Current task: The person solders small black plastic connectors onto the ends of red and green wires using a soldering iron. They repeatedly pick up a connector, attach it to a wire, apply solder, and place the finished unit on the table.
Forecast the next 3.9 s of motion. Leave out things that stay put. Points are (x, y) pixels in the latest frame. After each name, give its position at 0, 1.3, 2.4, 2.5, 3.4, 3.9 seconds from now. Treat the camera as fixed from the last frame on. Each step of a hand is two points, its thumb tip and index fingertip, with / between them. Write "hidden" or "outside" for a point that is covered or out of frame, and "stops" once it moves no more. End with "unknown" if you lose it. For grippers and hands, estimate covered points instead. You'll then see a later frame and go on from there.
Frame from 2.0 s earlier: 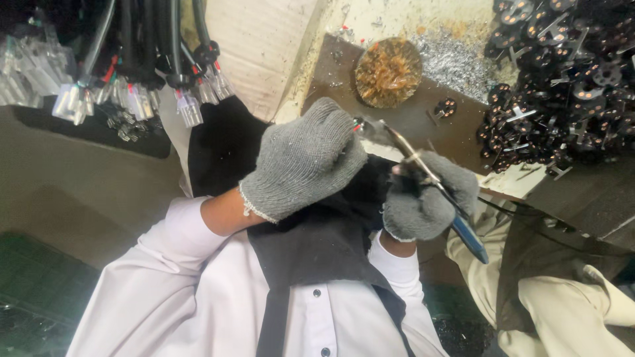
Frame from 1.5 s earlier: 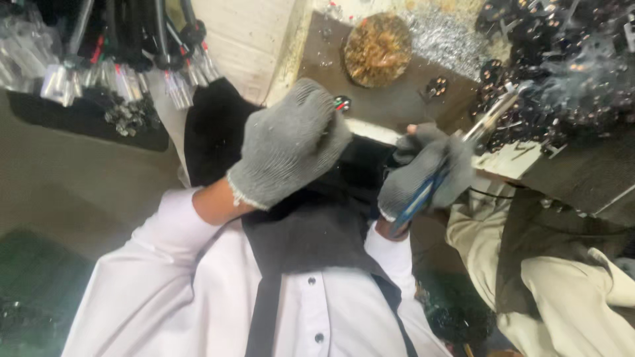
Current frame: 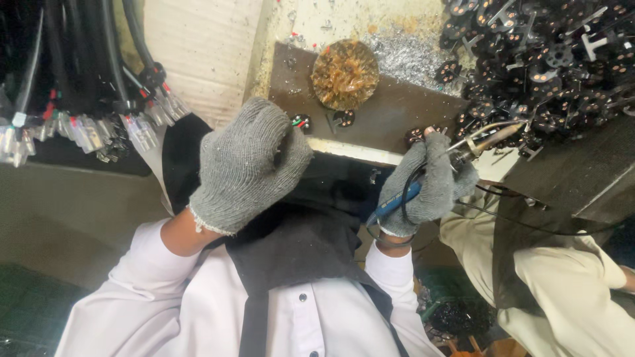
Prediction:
blue-handled soldering iron: (446, 167) (443, 140) (414, 130) (365, 160) (400, 134) (445, 202)
round black plastic connector: (416, 137) hidden hidden hidden (387, 90) (398, 92)
right hand: (425, 138)/(438, 128) (405, 128)/(426, 118) (388, 119)/(393, 102) (371, 141)/(373, 119) (378, 114)/(393, 99) (398, 162)/(395, 163)

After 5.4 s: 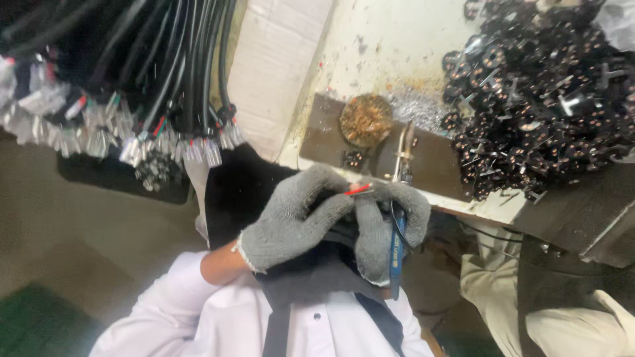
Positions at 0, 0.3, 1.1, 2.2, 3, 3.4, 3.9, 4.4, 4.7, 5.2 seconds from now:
blue-handled soldering iron: (399, 203) (406, 190) (409, 199) (386, 191) (416, 221) (408, 226) (402, 232) (405, 226) (407, 227) (413, 222)
black cable with red and green wires: (352, 190) (353, 183) (355, 182) (341, 154) (345, 177) stops
left hand: (347, 199)/(346, 187) (341, 189)/(344, 180) (344, 183)/(341, 180) (342, 156)/(330, 155) (345, 181)/(338, 174) (348, 185)/(339, 178) stops
right hand: (361, 194)/(395, 187) (367, 190)/(401, 176) (362, 189)/(392, 187) (367, 176)/(372, 168) (405, 204)/(410, 193) (391, 214)/(398, 204) (392, 212)/(395, 208) (393, 212)/(397, 201) (392, 214)/(397, 203) (399, 220)/(405, 205)

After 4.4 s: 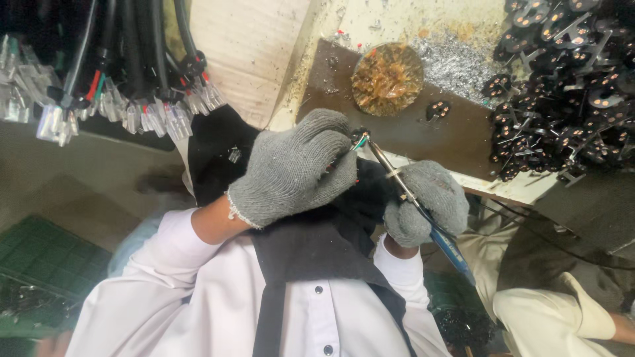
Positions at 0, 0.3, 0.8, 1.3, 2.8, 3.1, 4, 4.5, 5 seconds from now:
blue-handled soldering iron: (416, 203) (417, 203) (425, 199) (411, 205) (438, 200) (489, 210) (457, 140) (469, 200) (385, 190)
black cable with red and green wires: (355, 147) (356, 145) (356, 145) (354, 147) (357, 146) (355, 144) (341, 130) (357, 139) (357, 138)
round black plastic connector: (361, 136) (361, 136) (361, 136) (361, 136) (357, 133) (356, 135) (342, 128) (363, 131) (359, 136)
left hand: (354, 162)/(345, 144) (353, 156)/(344, 144) (356, 158)/(344, 149) (353, 159)/(343, 150) (356, 158)/(345, 150) (354, 152)/(343, 148) (345, 140)/(330, 139) (356, 149)/(345, 143) (348, 160)/(345, 144)
right hand: (404, 187)/(409, 172) (403, 189)/(409, 174) (410, 197)/(419, 177) (399, 196)/(406, 178) (437, 208)/(435, 182) (550, 254)/(530, 242) (434, 130)/(445, 115) (411, 165)/(427, 147) (377, 172)/(382, 144)

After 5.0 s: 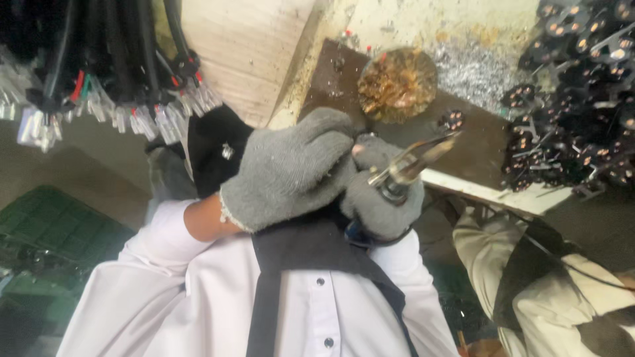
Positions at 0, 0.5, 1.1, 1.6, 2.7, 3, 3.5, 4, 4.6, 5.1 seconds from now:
blue-handled soldering iron: (390, 190) (518, 215) (432, 207) (492, 203) (437, 182) (472, 192) (432, 188) (467, 169) (407, 169) (416, 172)
black cable with red and green wires: (362, 140) (362, 140) (365, 138) (360, 141) (371, 173) (366, 174) (370, 177) (383, 97) (373, 134) (362, 119)
round black plastic connector: (370, 133) (370, 133) (372, 131) (371, 133) (378, 158) (371, 153) (373, 161) hidden hidden (379, 135)
left hand: (352, 161)/(349, 145) (359, 144)/(349, 142) (360, 147)/(351, 137) (359, 153)/(351, 135) (357, 201)/(358, 185) (359, 199)/(357, 179) (361, 197)/(357, 183) (374, 126)/(360, 122) (359, 146)/(358, 134) (362, 136)/(349, 125)
right hand: (383, 171)/(390, 142) (492, 208)/(492, 158) (415, 189)/(419, 164) (456, 193)/(437, 173) (380, 179)/(437, 174) (440, 193)/(476, 174) (430, 208)/(476, 167) (426, 155)/(453, 166) (388, 168)/(382, 134) (365, 144)/(387, 136)

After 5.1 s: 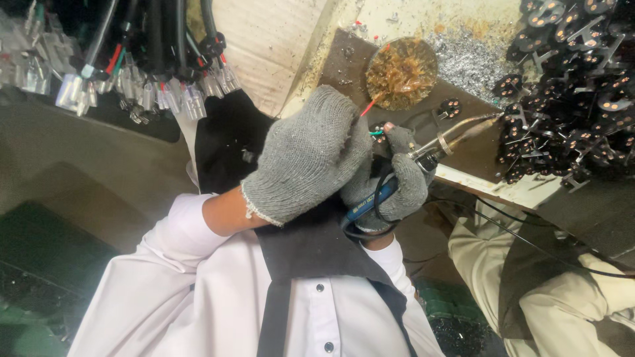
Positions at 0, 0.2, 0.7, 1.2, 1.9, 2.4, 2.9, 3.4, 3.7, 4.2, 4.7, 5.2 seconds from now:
blue-handled soldering iron: (415, 169) (406, 165) (409, 167) (420, 204) (404, 206) (406, 203) (418, 199) (401, 201) (406, 200) (403, 198) (519, 216) (494, 191)
black cable with red and green wires: (365, 114) (372, 132) (359, 137) (357, 135) (357, 136) (357, 133) (359, 135) (359, 133) (355, 133) (354, 134) (356, 131) (359, 130)
round black plastic connector: (380, 132) (374, 131) (359, 128) (360, 131) (360, 131) (360, 129) (362, 130) (362, 130) (360, 129) (359, 128) (361, 125) (364, 126)
left hand: (365, 130)/(353, 119) (358, 143)/(357, 130) (358, 156)/(345, 137) (355, 154)/(344, 135) (354, 156)/(353, 135) (356, 152)/(349, 135) (361, 152)/(354, 133) (361, 152)/(353, 133) (359, 154)/(349, 134) (358, 148)/(348, 132) stops
right hand: (366, 143)/(386, 135) (385, 155)/(389, 134) (356, 149)/(373, 145) (414, 206)/(416, 176) (385, 185)/(390, 182) (395, 192)/(397, 176) (404, 195)/(404, 175) (385, 180)/(391, 173) (391, 186)/(390, 174) (384, 190)/(386, 177) (496, 231)/(497, 196) (462, 157)/(474, 154)

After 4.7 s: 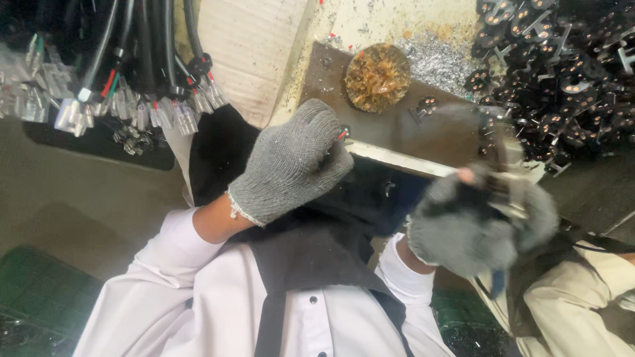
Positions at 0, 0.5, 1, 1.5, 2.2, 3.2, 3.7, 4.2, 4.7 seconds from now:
blue-handled soldering iron: (504, 203) (478, 182) (531, 113) (457, 137) (432, 140) (421, 156) (436, 146) (433, 146) (446, 147)
black cable with red and green wires: (340, 137) (343, 136) (318, 125) (329, 120) (320, 118) (333, 121) (333, 121) (292, 221) hidden
round black plastic connector: (344, 131) (347, 132) (324, 122) (332, 117) (326, 117) (337, 118) (337, 118) (323, 200) hidden
round black plastic connector: hidden hidden (495, 83) (425, 126) (409, 112) hidden hidden (418, 112) (424, 104)
left hand: (342, 147)/(334, 134) (344, 149)/(336, 137) (320, 136)/(308, 127) (326, 135)/(317, 121) (320, 130)/(304, 126) (335, 134)/(322, 123) (333, 132)/(320, 122) (264, 225)/(276, 202) outside
right hand: (484, 221)/(481, 187) (444, 154)/(455, 150) (468, 104)/(498, 89) (417, 126)/(429, 118) (395, 125)/(416, 113) (394, 136)/(408, 126) (417, 124)/(428, 111) (421, 122)/(427, 109) (428, 123)/(440, 107)

